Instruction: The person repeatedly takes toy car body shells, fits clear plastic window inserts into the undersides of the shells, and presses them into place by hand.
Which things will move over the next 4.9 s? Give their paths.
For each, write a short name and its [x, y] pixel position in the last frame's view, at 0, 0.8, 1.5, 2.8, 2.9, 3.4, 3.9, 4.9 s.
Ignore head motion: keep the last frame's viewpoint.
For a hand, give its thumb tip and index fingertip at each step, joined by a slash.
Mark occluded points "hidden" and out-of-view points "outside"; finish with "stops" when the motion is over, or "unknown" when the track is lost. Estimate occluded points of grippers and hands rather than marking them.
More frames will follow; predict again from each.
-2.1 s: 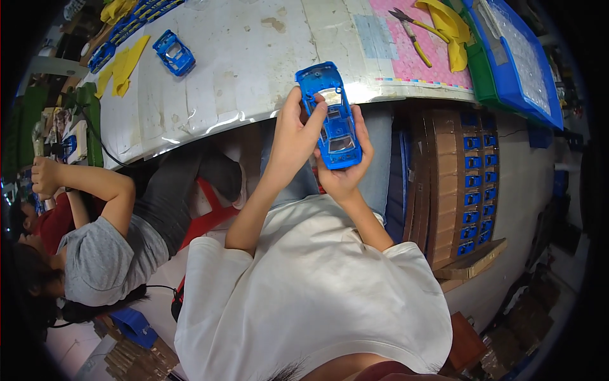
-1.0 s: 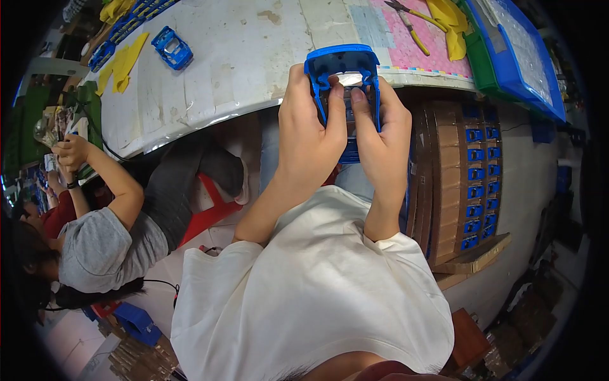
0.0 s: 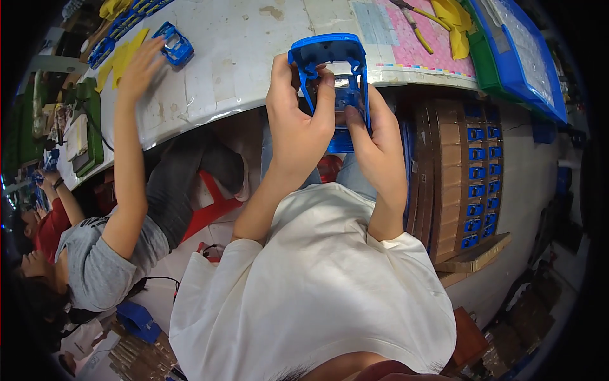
left hand: [332, 79]/[318, 62] [346, 103]/[344, 82] [344, 112]/[342, 83] [341, 105]/[344, 82] [339, 105]/[343, 83] [337, 101]/[341, 84] [340, 103]/[343, 85] [325, 108]/[322, 96]
right hand: [349, 113]/[342, 90] [353, 104]/[345, 91] [348, 105]/[341, 83] [349, 102]/[341, 85] [348, 102]/[341, 85] [345, 99]/[342, 92] [347, 100]/[343, 91] [338, 109]/[337, 104]

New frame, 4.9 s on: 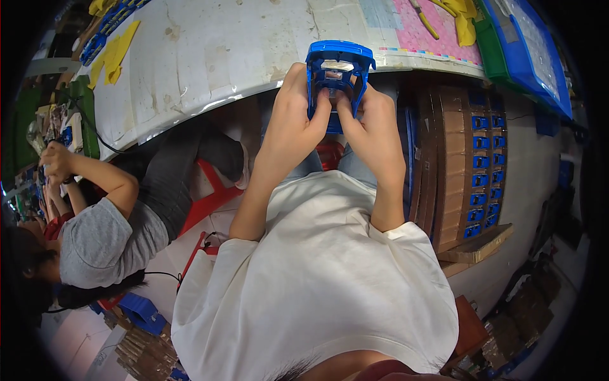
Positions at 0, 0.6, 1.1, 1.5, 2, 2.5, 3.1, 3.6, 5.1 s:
blue toy car body shell: [336, 86] [334, 86] [338, 88] [334, 81] [162, 72] [150, 80] hidden hidden hidden
clear plastic window insert: [333, 86] [332, 86] [335, 87] [332, 81] [162, 71] [150, 78] hidden hidden hidden
blue toy car body shell: hidden hidden hidden hidden hidden hidden [478, 228] [479, 219] [312, 64]
left hand: [325, 94]/[322, 81] [325, 93]/[320, 81] [325, 93]/[325, 82] [322, 87]/[321, 78] [161, 79]/[159, 74] [146, 65]/[142, 54] outside outside [303, 106]/[307, 94]
right hand: [339, 94]/[338, 89] [340, 93]/[337, 87] [344, 96]/[338, 85] [339, 91]/[335, 82] [404, 137]/[404, 136] [471, 209]/[468, 216] [479, 219]/[484, 226] [478, 209]/[483, 219] [297, 101]/[341, 64]

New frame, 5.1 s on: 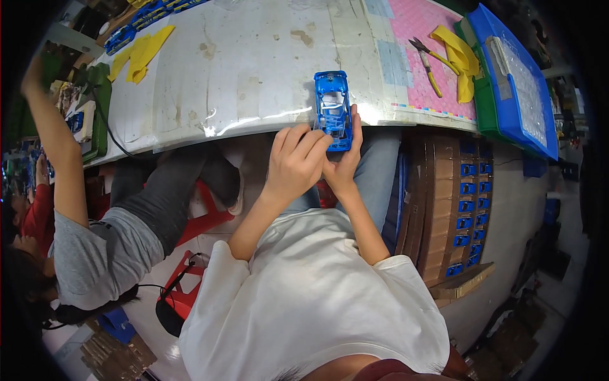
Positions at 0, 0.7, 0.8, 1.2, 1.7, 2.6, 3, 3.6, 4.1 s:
blue toy car body shell: [333, 110] [330, 112] [331, 112] [331, 113] [324, 125] [338, 133] [342, 135] [344, 135] [351, 131]
clear plastic window insert: [330, 120] [328, 121] [330, 120] [332, 116] [327, 130] [340, 135] [344, 138] [345, 137] [355, 133]
left hand: [322, 148]/[328, 138] [325, 141]/[328, 134] [329, 143]/[328, 136] [331, 133]/[326, 119] [318, 109]/[312, 109] [333, 131]/[326, 115] [339, 132]/[337, 112] [340, 127]/[339, 120] [351, 124]/[341, 104]
right hand: [314, 142]/[358, 115] [313, 142]/[351, 115] [315, 143]/[352, 115] [315, 143]/[351, 116] [305, 176]/[357, 125] [348, 135]/[343, 133] [351, 137]/[348, 133] [352, 137]/[350, 135] [369, 132]/[351, 128]

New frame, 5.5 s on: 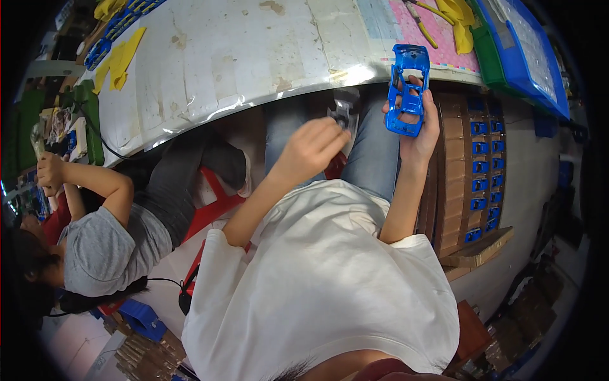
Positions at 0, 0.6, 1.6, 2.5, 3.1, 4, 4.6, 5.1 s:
blue toy car body shell: [408, 91] [405, 97] [392, 104] [379, 107] [371, 111] [361, 113] [360, 110] [353, 107]
clear plastic window insert: [344, 111] [348, 119] [386, 116] [382, 110] [371, 116] [361, 116] [361, 112] [357, 108]
left hand: [335, 141]/[346, 136] [336, 148]/[350, 143] [372, 158]/[381, 151] [370, 147]/[381, 143] [352, 126]/[349, 100] [356, 100]/[351, 88] [356, 96]/[348, 88] [351, 89]/[344, 82]
right hand: [430, 92]/[408, 74] [429, 98]/[405, 76] [417, 108]/[393, 80] [404, 113]/[384, 82] [400, 115]/[378, 84] [371, 104]/[366, 97] [371, 101]/[369, 98] [365, 109]/[362, 97]

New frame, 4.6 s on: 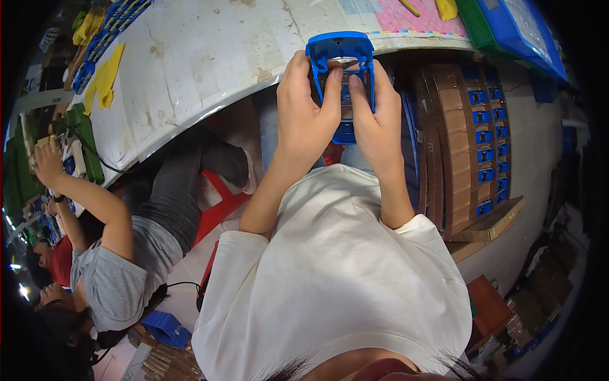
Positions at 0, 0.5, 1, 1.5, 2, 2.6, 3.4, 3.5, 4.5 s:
blue toy car body shell: [344, 88] [335, 85] [339, 78] [330, 84] [290, 81] [127, 94] hidden hidden hidden
clear plastic window insert: [344, 90] [339, 86] [340, 78] [332, 83] [291, 84] hidden hidden hidden hidden
blue toy car body shell: hidden hidden hidden hidden hidden hidden [481, 176] [481, 172] [372, 168]
left hand: [336, 74]/[328, 67] [330, 67]/[321, 61] [335, 85]/[329, 65] [342, 90]/[329, 74] [304, 83]/[276, 58] [141, 85]/[122, 91] outside outside [194, 5]/outside
right hand: [353, 76]/[351, 74] [348, 85]/[344, 74] [350, 88]/[339, 70] [349, 89]/[339, 77] [302, 135]/[312, 78] [479, 162]/[481, 161] [485, 172]/[489, 179] [485, 170]/[488, 178] [412, 181]/[369, 149]

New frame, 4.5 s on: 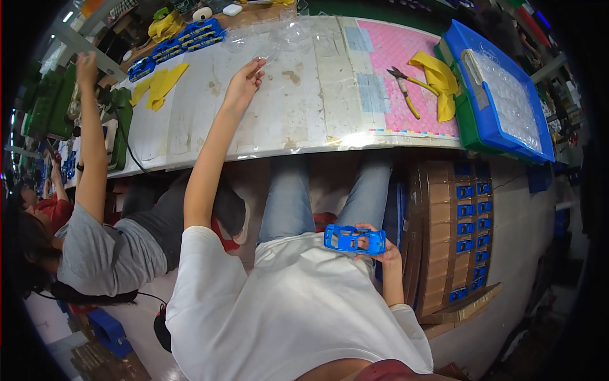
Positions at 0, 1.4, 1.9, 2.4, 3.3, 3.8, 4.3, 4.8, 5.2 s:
blue toy car body shell: [355, 240] [359, 221] [361, 220] [362, 216] [382, 199] [383, 194] [385, 195] [380, 195] [373, 194]
clear plastic window insert: [264, 61] [287, 97] [279, 104] [310, 129] [372, 210] [375, 212] [380, 209] [377, 200] [374, 193]
left hand: [255, 62]/[262, 59] [294, 105]/[287, 95] [282, 122]/[270, 105] [319, 162]/[318, 146] [353, 232]/[360, 231] [355, 233]/[362, 232] [360, 232]/[373, 230] [359, 225]/[374, 222] [366, 230]/[371, 215]
right hand: [386, 254]/[357, 224] [376, 213]/[348, 201] [377, 212]/[349, 199] [380, 209]/[349, 194] [406, 194]/[382, 173] [408, 193]/[387, 170] [408, 194]/[392, 171] [404, 195]/[388, 173] [396, 195]/[380, 172]

